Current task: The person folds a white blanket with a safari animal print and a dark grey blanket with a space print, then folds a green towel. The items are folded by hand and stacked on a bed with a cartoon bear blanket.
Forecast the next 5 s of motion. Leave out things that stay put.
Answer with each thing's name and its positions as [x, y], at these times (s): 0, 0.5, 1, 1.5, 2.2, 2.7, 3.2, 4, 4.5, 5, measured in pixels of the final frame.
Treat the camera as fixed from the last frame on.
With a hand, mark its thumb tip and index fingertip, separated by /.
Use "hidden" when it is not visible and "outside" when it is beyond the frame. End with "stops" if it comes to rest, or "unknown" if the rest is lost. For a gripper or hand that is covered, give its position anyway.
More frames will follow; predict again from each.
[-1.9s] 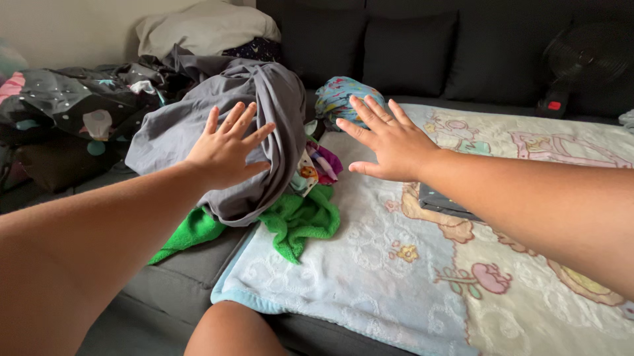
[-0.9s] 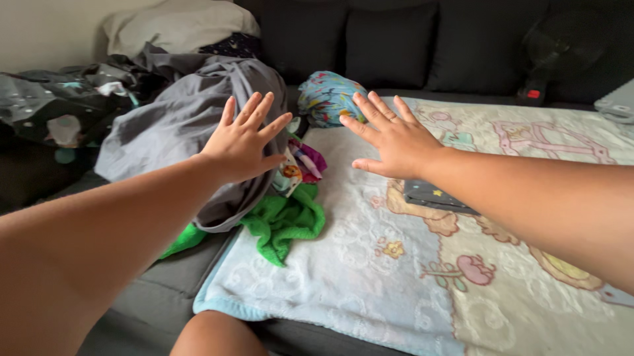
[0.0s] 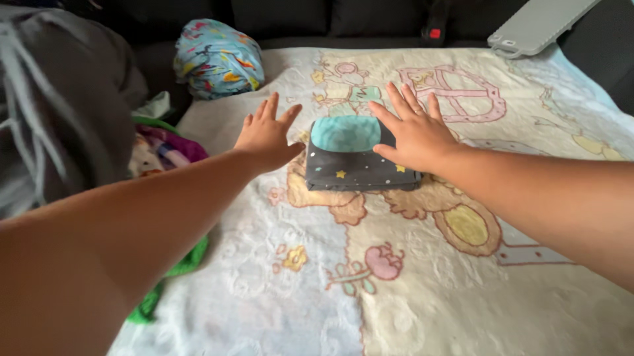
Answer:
folded dark grey cloth with teal planet and stars: [361, 155] [369, 166] [375, 162] [538, 140] [583, 180] [588, 239] stops
white safari animal print blanket: [147, 158] [147, 158] [147, 158] [147, 158] [147, 158] [147, 158] [140, 175] [324, 142] [335, 174] [297, 157]
grey blanket with pastel planets and white dots: hidden hidden hidden hidden hidden hidden hidden [181, 234] [50, 260] outside
left hand: [303, 147]/[300, 103] [328, 152]/[324, 137] [334, 160]/[337, 135] [463, 143]/[457, 118] [362, 180]/[370, 137] [237, 183]/[238, 165] [153, 166]/[139, 178] [218, 117]/[220, 114] [73, 102]/[54, 87] [294, 37]/[306, 26]
right hand: [378, 151]/[373, 104] [385, 152]/[396, 118] [404, 162]/[403, 140] [568, 156]/[570, 136] [558, 181]/[604, 169] [415, 146]/[436, 120] [350, 154]/[357, 149] [373, 97]/[374, 82] [389, 87]/[400, 70] [326, 121]/[334, 81]

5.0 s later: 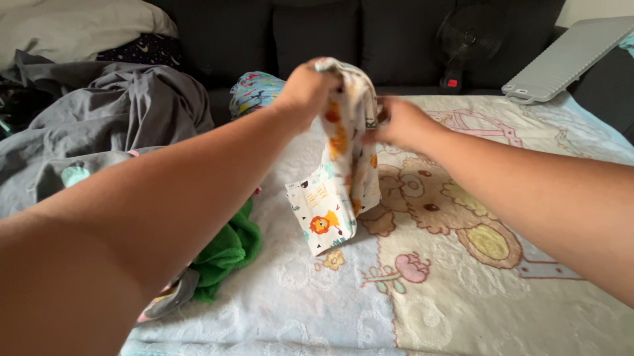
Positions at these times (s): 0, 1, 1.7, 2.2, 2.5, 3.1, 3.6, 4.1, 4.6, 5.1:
white safari animal print blanket: [340, 163] [350, 157] [354, 170] [358, 207] [371, 143] [380, 197] [374, 194] [365, 190] [371, 167] [370, 219]
left hand: [340, 75]/[349, 67] [301, 101]/[299, 114] [283, 179]/[279, 171] [272, 189]/[268, 198] [266, 84]/[275, 79] [291, 191]/[294, 181] [304, 222]/[316, 215] [346, 208]/[362, 194] [253, 118]/[254, 108] [230, 226]/[226, 227]
right hand: [361, 140]/[368, 109] [419, 102]/[408, 108] [469, 102]/[456, 103] [441, 196]/[441, 201] [487, 76]/[482, 57] [457, 188]/[465, 190] [432, 240]/[430, 225] [412, 206]/[414, 204] [492, 138]/[502, 135] [519, 197]/[530, 196]

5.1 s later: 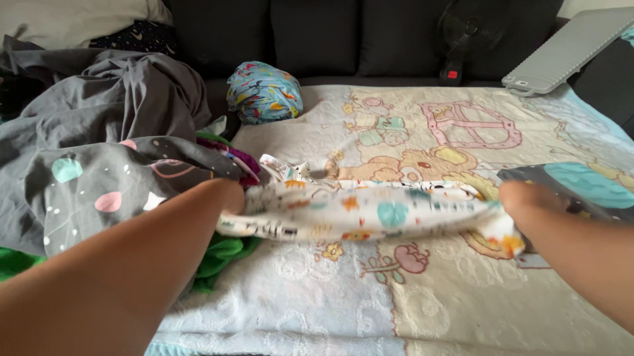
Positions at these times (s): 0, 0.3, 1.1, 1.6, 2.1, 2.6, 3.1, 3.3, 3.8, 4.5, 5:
white safari animal print blanket: [369, 210] [368, 234] [372, 246] [382, 221] [382, 219] [387, 214] [403, 215] [403, 226] [399, 232] [412, 222] [421, 222]
left hand: [228, 217]/[224, 219] [244, 240]/[241, 239] [284, 192]/[281, 186] [282, 140]/[274, 133] [293, 221]/[285, 197] [273, 230]/[270, 222] [246, 253]/[244, 243] [238, 271]/[234, 261] [285, 221]/[282, 228] [298, 203]/[293, 199] [282, 168]/[279, 170]
right hand: [515, 190]/[526, 188] [491, 229]/[496, 222] [468, 208]/[477, 205] [503, 148]/[514, 147] [482, 220]/[495, 222] [513, 210]/[527, 224] [566, 227]/[588, 236] [564, 242]/[581, 244] [359, 215]/[356, 195] [377, 228]/[361, 222] [350, 248]/[350, 232]

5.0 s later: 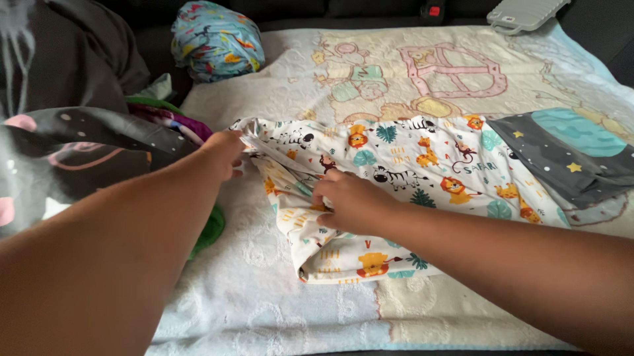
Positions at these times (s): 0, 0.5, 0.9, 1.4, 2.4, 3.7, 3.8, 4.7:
white safari animal print blanket: [396, 188] [394, 188] [372, 192] [404, 194] [428, 204] [424, 196] [416, 188] [359, 158]
left hand: [241, 137]/[239, 139] [240, 129]/[238, 127] [271, 74]/[268, 84] [413, 62]/[400, 77] [416, 124]/[400, 112] [340, 134]/[340, 136] [329, 129]/[335, 120] [253, 149]/[269, 140]
right hand: [322, 224]/[321, 207] [342, 212]/[322, 197] [377, 187]/[380, 177] [490, 192]/[491, 204] [537, 207]/[550, 215] [500, 145]/[486, 126] [496, 130]/[486, 111] [464, 146]/[454, 143]

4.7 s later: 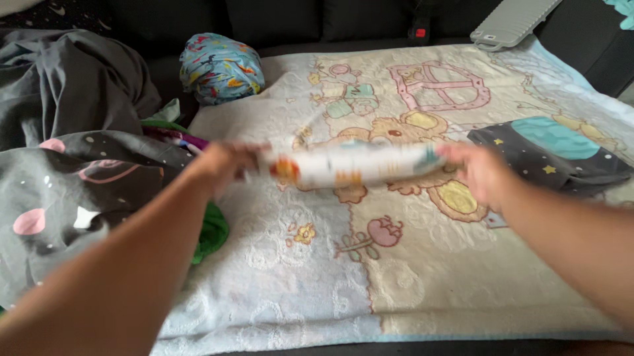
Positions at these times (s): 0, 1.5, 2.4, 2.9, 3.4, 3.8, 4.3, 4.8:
white safari animal print blanket: [352, 165] [347, 204] [344, 204] [376, 222] [401, 207] [413, 205] [481, 134] [559, 91]
left hand: [254, 159]/[268, 151] [270, 184]/[287, 153] [272, 191]/[282, 191] [343, 166]/[334, 131] [378, 199]/[374, 174] [382, 199]/[369, 169] [439, 125]/[413, 94] [511, 119]/[502, 83]
right hand: [448, 151]/[440, 149] [431, 189]/[416, 156] [418, 200]/[411, 173] [392, 130]/[381, 161] [429, 190]/[428, 187] [416, 197]/[415, 209] [511, 140]/[474, 148] [589, 113]/[581, 79]

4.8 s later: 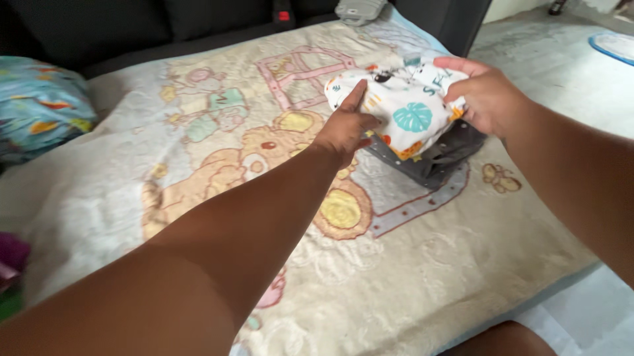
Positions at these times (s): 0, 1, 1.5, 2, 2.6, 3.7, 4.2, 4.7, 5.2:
white safari animal print blanket: [401, 104] [413, 131] [310, 333] stops
grey blanket with pastel planets and white dots: outside outside outside outside outside [228, 246] [182, 240] [210, 238] [209, 266]
left hand: [379, 121]/[365, 81] [324, 178]/[303, 146] [101, 242]/[112, 238] outside [36, 127]/[37, 131] [159, 334]/[168, 331] outside/[57, 220] [116, 204]/[130, 203] outside/[110, 341]
right hand: [447, 100]/[434, 66] [395, 129]/[407, 104] [268, 168]/[270, 174] [126, 242]/[122, 245] [86, 198]/[96, 177] [283, 177]/[297, 200] [189, 215]/[163, 218] [252, 244]/[248, 245] [327, 147]/[311, 173]

